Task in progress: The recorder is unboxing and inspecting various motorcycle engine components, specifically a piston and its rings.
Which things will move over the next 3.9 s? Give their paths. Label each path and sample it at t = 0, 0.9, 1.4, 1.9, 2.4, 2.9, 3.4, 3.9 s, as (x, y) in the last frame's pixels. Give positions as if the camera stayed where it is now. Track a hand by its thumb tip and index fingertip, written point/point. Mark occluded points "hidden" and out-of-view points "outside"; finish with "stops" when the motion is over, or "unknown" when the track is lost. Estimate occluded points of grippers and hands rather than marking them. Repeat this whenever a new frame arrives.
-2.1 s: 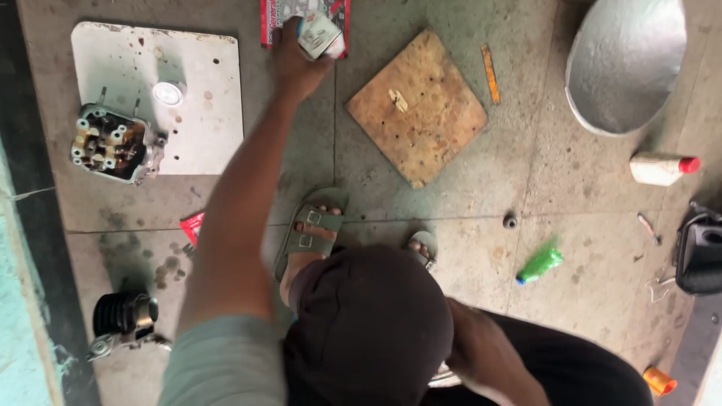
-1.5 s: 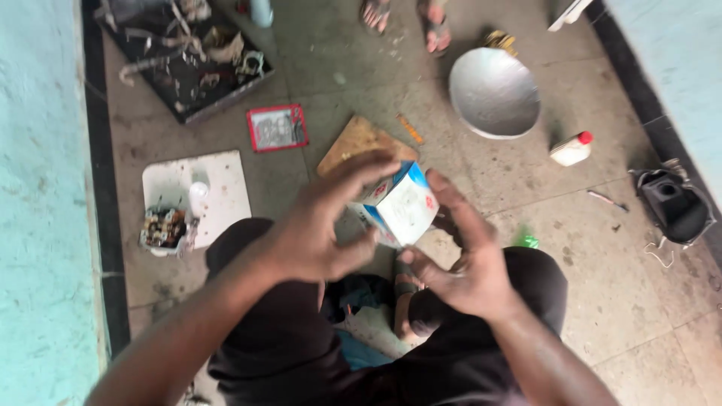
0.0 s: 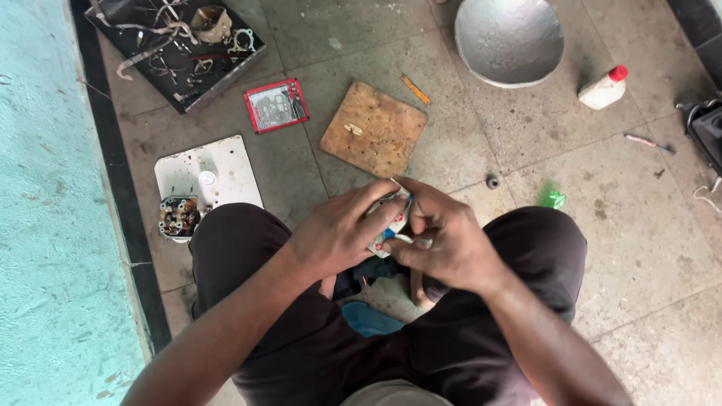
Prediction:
small white and blue cardboard box: (389, 220) (393, 218) (385, 216) (378, 201) (386, 198) (389, 192) (372, 200) (280, 142)
blue plastic packet of piston rings: hidden hidden hidden (367, 195) (379, 197) (378, 201) (361, 201) (284, 157)
tiny clear plastic packet: hidden hidden hidden hidden hidden hidden (463, 181) (374, 184)
left hand: (395, 235)/(400, 199) (376, 189)/(384, 182) (381, 199)/(392, 183) (354, 173)/(372, 174) (367, 184)/(383, 179) (369, 181)/(382, 185) (347, 179)/(354, 171) (225, 153)/(257, 112)
right hand: (393, 248)/(430, 237) (446, 207)/(441, 182) (434, 226)/(416, 229) (403, 236)/(401, 221) (401, 212)/(403, 201) (400, 213)/(403, 197) (481, 187)/(478, 197) (393, 191)/(393, 189)

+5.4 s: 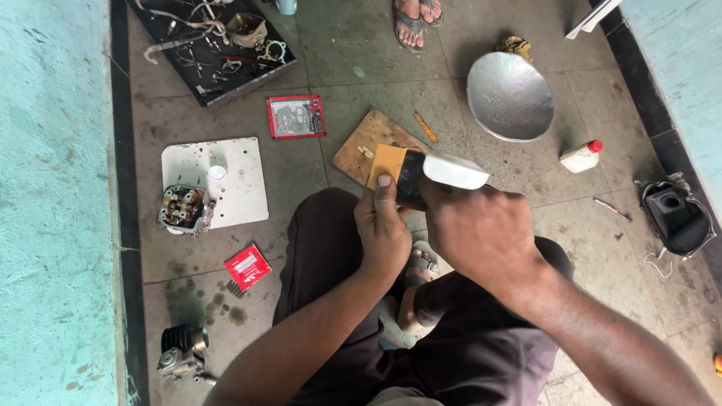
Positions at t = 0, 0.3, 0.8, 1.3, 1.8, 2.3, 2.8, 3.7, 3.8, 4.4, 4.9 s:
small white and blue cardboard box: (413, 177) (421, 176) (364, 180) (295, 181) (346, 158) (363, 149) (379, 152) (394, 174) (395, 171) (392, 175) (219, 227)
blue plastic packet of piston rings: (412, 177) (422, 183) (511, 203) (400, 190) (392, 189) stops
tiny clear plastic packet: hidden hidden hidden (302, 210) (339, 199) (375, 190) (420, 178) (398, 196) (400, 193) hidden hidden
left hand: (382, 182)/(410, 176) (395, 180)/(414, 183) (326, 181)/(348, 178) (271, 172)/(291, 163) (305, 160)/(333, 155) (333, 150)/(336, 127) (356, 162)/(362, 153) (372, 174)/(380, 170) (372, 172)/(381, 170) (361, 171)/(369, 162) (198, 236)/(210, 236)
right hand: (446, 201)/(437, 181) (450, 204)/(443, 189) (528, 177)/(516, 162) (412, 182)/(412, 178) (384, 172)/(367, 174) (379, 222)/(364, 244) (429, 149)/(404, 144) (492, 142)/(435, 125) (495, 143)/(437, 127) (500, 195)/(476, 198) (438, 273)/(433, 277)

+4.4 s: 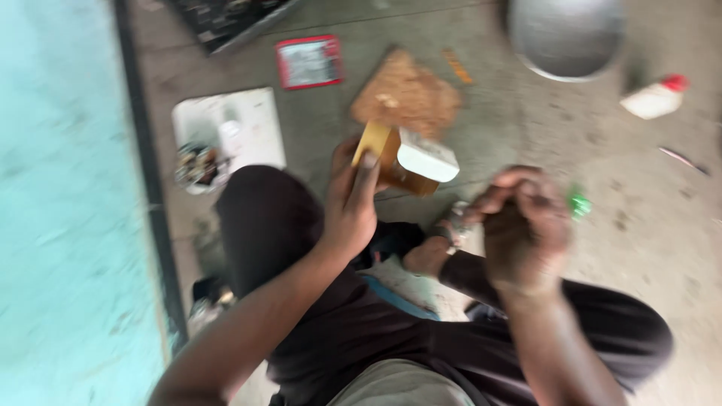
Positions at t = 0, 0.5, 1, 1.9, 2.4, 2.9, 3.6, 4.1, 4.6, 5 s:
small white and blue cardboard box: (404, 158) (234, 196) (229, 263) (199, 222) stops
silver piston: (230, 131) (230, 131) (230, 131) (230, 131) (230, 131) (230, 131) (230, 131) (230, 131) (266, 106) (392, 140)
black rag with orange stripe: (393, 241) hidden hidden (461, 236) (445, 287) (454, 291) (399, 226) stops
left hand: (367, 158)/(378, 141) (208, 209)/(221, 207) (216, 269)/(217, 272) (476, 320)/(454, 233) (423, 275)/(461, 268) (375, 310)/(453, 224) (284, 233)/(266, 190) (258, 150)/(219, 139) (282, 114)/(264, 93) (390, 179)/(356, 26)
right hand: (528, 193)/(499, 194) (456, 240)/(450, 244) (452, 256)/(451, 246) (502, 249)/(466, 215) (457, 316)/(454, 263) (499, 252)/(470, 231) (427, 256)/(428, 229) unknown

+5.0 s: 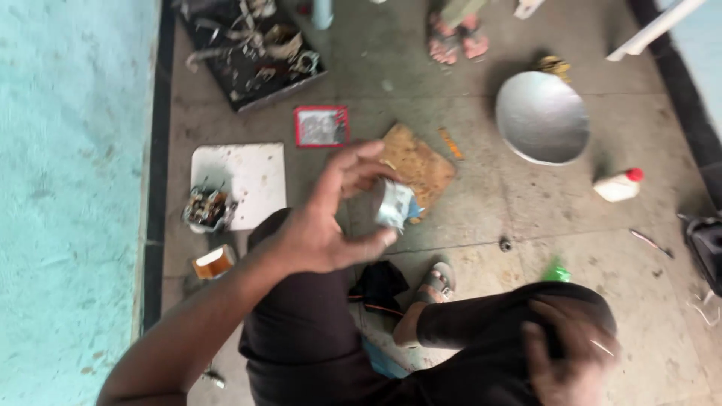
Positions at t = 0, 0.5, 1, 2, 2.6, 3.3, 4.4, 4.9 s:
silver piston: (394, 206) (540, 349) (588, 298) (645, 354) outside outside (594, 400) (574, 393)
left hand: (390, 237)/(379, 147) (510, 383)/(533, 237) (289, 121)/(268, 92) (374, 182)/(372, 169) (378, 176)/(373, 163) (524, 315)/(531, 292) outside/(547, 331) outside/(545, 329)
right hand: (528, 321)/(540, 300) (501, 372)/(503, 286) (585, 333)/(551, 280) (644, 378)/(560, 327) outside/(562, 361) outside/(563, 348) (542, 403)/(593, 354) outside/(567, 342)

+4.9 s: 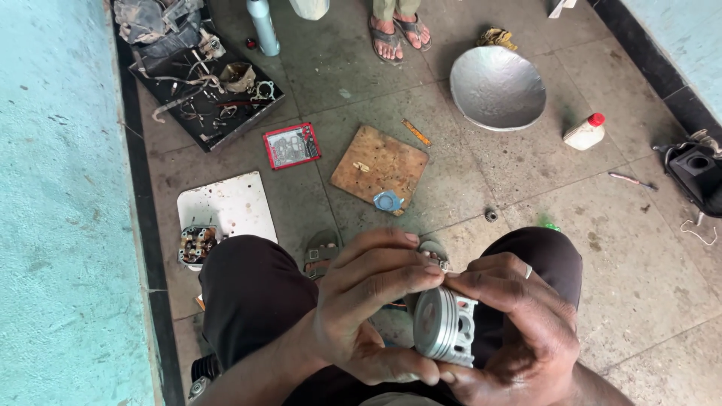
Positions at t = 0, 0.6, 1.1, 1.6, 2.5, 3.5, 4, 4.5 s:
blue plastic packet of piston rings: (388, 202) (388, 202) (388, 202) (388, 202) (382, 200) (382, 206) (382, 182) (407, 183)
silver piston: (444, 326) (447, 374) (424, 342) (292, 328) (222, 265) (233, 241) (247, 232) (255, 246)
left hand: (434, 382)/(429, 273) (428, 372)/(433, 348) outside/(411, 296) (307, 368)/(277, 314) (233, 271)/(209, 250) (262, 247)/(232, 215) (267, 246)/(244, 204) (272, 269)/(257, 227)
right hand: (434, 357)/(460, 279) (470, 375)/(475, 324) (408, 359)/(433, 290) (398, 284)/(383, 247) (388, 196)/(391, 187) (387, 200)/(387, 195) (386, 173)/(388, 174) (432, 170)/(421, 171)

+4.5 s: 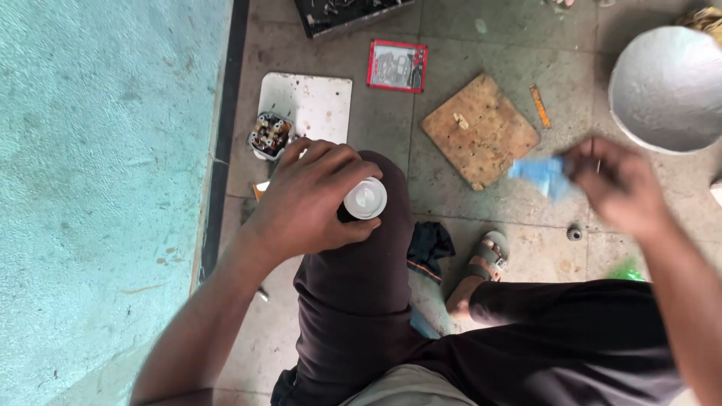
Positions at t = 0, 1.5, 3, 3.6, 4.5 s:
blue plastic packet of piston rings: (541, 176) (527, 283) (609, 267) (586, 256) (579, 253)
silver piston: (364, 198) (388, 368) (463, 358) stops
left hand: (368, 223)/(373, 176) (376, 369)/(405, 360) (562, 273)/(582, 243) (567, 267)/(536, 253) (540, 254)/(531, 237)
right hand: (580, 173)/(565, 168) (569, 268)/(566, 266) (607, 263)/(604, 258) (621, 272)/(641, 223) (571, 249)/(565, 240)

